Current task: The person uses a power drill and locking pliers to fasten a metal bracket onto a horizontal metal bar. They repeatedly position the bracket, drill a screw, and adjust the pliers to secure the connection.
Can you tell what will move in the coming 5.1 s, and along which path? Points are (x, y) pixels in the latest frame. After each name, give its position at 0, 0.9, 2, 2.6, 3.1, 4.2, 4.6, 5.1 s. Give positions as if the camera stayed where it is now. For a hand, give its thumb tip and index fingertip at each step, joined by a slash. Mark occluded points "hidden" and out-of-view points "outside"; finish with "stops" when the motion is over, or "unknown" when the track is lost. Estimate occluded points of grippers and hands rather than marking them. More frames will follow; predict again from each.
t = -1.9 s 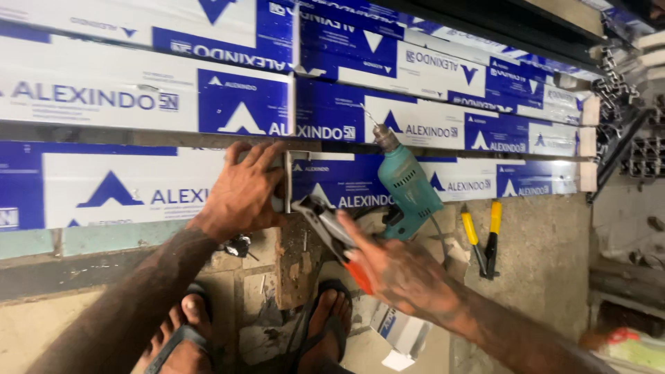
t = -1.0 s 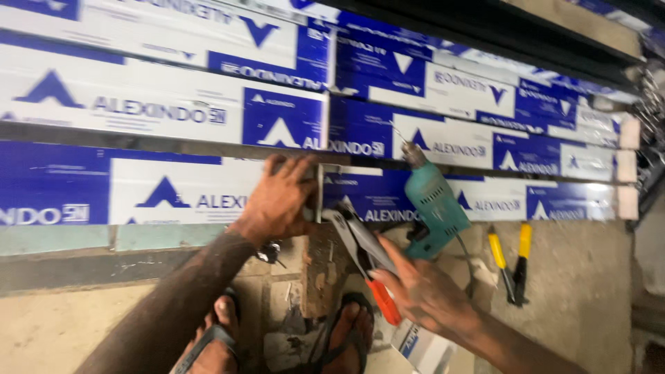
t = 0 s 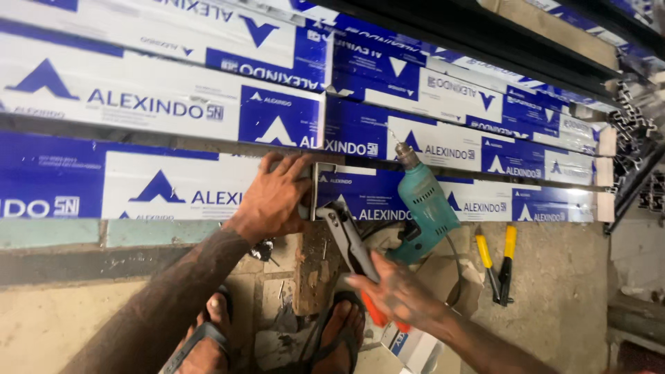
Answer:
hand riveter with orange handles: (355, 255) (347, 257) (402, 315) (428, 317) (465, 183) (455, 178) stops
dark U-shaped metal channel piece: (306, 193) (305, 193) (304, 197) (304, 197) (313, 195) (287, 182) (321, 198) (298, 203)
left hand: (313, 230)/(310, 186) (314, 229)/(308, 185) (311, 232)/(307, 193) (313, 236)/(300, 203) (309, 234)/(295, 211) (302, 215)/(272, 136) (322, 236)/(315, 160) (308, 238)/(297, 195)
right hand: (364, 277)/(364, 265) (347, 296)/(364, 303) outside/(415, 363) (465, 362)/(445, 355) (455, 221)/(461, 230) (303, 274)/(314, 197) (381, 309)/(385, 312) (387, 294)/(396, 287)

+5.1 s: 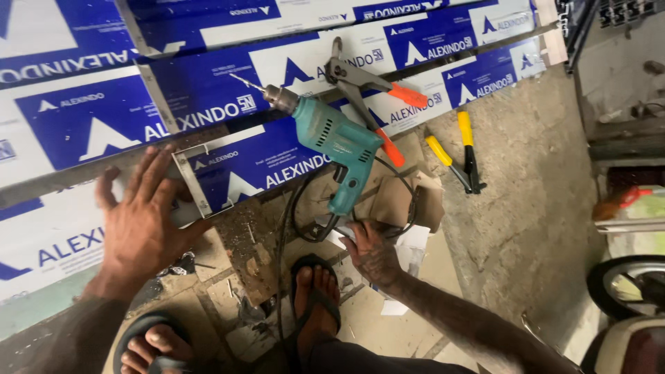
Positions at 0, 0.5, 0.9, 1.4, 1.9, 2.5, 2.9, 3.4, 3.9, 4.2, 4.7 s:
teal power drill: (337, 138) (337, 138) (337, 138) (337, 138) (337, 138) (337, 138) (337, 138) (337, 138) (330, 137) (327, 123) (283, 132)
white angle bracket: (339, 239) (347, 239) (353, 228) (213, 155) (215, 177) (209, 176) (211, 177) (213, 180) (209, 182) (210, 176) (215, 178)
left hand: (213, 229)/(180, 188) (212, 226)/(178, 201) (211, 228)/(177, 202) (208, 225)/(172, 176) (211, 227)/(198, 179) (203, 224)/(201, 167) (209, 229)/(209, 174) (215, 232)/(211, 184) (212, 229)/(212, 184) (221, 224)/(214, 181) (215, 230)/(213, 178)
right hand: (341, 240)/(349, 228) (340, 239)/(350, 218) (352, 249)/(342, 212) (218, 165)/(228, 156) (213, 237)/(213, 161) (219, 216)/(179, 135) (225, 222)/(189, 137) (286, 153)/(298, 92) (335, 142)/(371, 143) (322, 124)/(347, 135) (314, 194)/(308, 71)

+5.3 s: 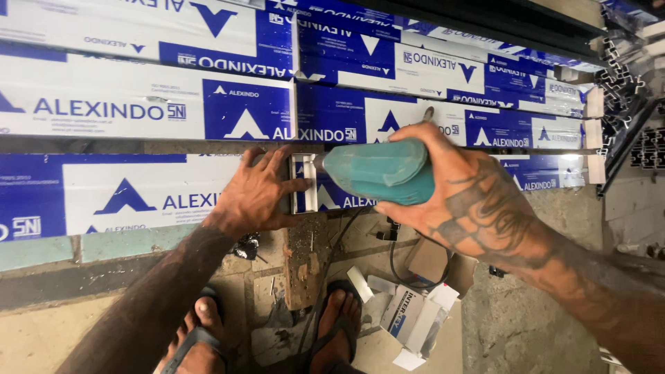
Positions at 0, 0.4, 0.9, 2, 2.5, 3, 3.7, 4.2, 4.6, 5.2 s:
teal power drill: (379, 171) (380, 177) (383, 169) (382, 170) (378, 158) (374, 153) (373, 153) stops
right hand: (382, 215)/(399, 142) (384, 225)/(402, 147) (392, 222)/(409, 140) (393, 225)/(407, 145) (386, 211)/(404, 131) (387, 205)/(399, 123) (386, 205)/(398, 121) (380, 199)/(393, 127) (373, 198)/(389, 129) (374, 194)/(389, 125)

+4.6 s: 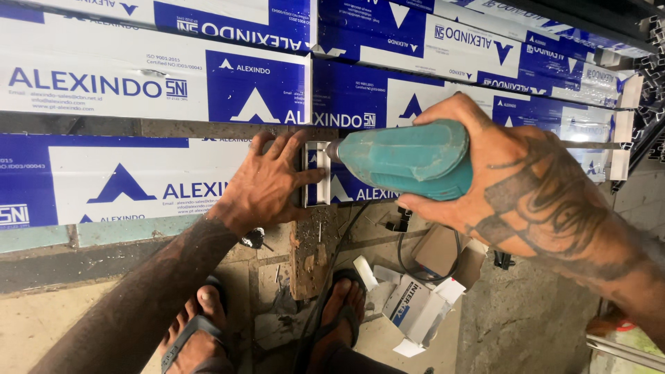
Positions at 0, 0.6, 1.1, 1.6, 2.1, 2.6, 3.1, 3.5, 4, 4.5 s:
teal power drill: (402, 159) (400, 155) (402, 155) (400, 156) (402, 155) (401, 159) (401, 163) (384, 162) (519, 179) (414, 155)
right hand: (396, 206)/(421, 128) (397, 202)/(421, 123) (401, 201)/(425, 122) (400, 201)/(424, 122) (404, 205)/(428, 127) (405, 207)/(429, 130) (406, 212)/(431, 132) (395, 207)/(418, 131) (583, 258)/(544, 190) (446, 159)/(413, 166)

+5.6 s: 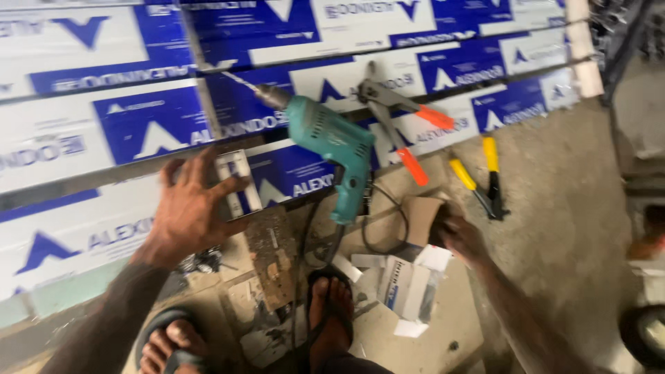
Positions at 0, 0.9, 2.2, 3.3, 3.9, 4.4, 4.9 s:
hand riveter with orange handles: (395, 110) (395, 110) (384, 177) (337, 240) (322, 233) (302, 194) (285, 187)
small silver rivet: hidden (432, 191) (244, 216) (222, 238) (230, 204) (223, 160) hidden
left hand: (251, 228)/(244, 183) (271, 229)/(237, 189) (231, 228)/(249, 209) (216, 248)/(216, 215) (233, 232)/(209, 204) (237, 239)/(230, 185) (237, 229)/(236, 179)
right hand: (440, 238)/(437, 223) (464, 213)/(442, 188) (435, 213)/(418, 199) (371, 262)/(345, 242) (310, 273)/(287, 268) (265, 222)/(290, 205) (251, 213)/(280, 211)

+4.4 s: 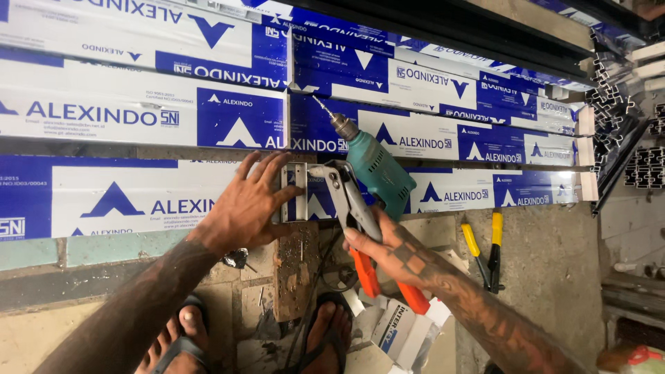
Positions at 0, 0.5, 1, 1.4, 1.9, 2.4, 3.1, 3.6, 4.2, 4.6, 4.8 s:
hand riveter with orange handles: (355, 218) (338, 208) (330, 207) (329, 208) (328, 211) (334, 208) (331, 208) (328, 209) (398, 238) (319, 274) (300, 297)
left hand: (290, 242)/(296, 193) (290, 233)/(301, 189) (289, 235)/(301, 193) (289, 234)/(301, 195) (291, 235)/(301, 195) (290, 234)/(302, 194) (289, 235)/(301, 197) (290, 236)/(302, 196) (300, 240)/(306, 193) (325, 314)/(311, 257) (276, 337)/(285, 269)
right hand: (335, 233)/(348, 225) (325, 221)/(340, 227) (318, 219)/(337, 226) (305, 219)/(331, 229) (337, 235)/(355, 216) (317, 230)/(342, 235) (329, 232)/(330, 198) (322, 247)/(344, 248) (387, 284)/(365, 268) (307, 332)/(288, 319) (294, 312)/(298, 305)

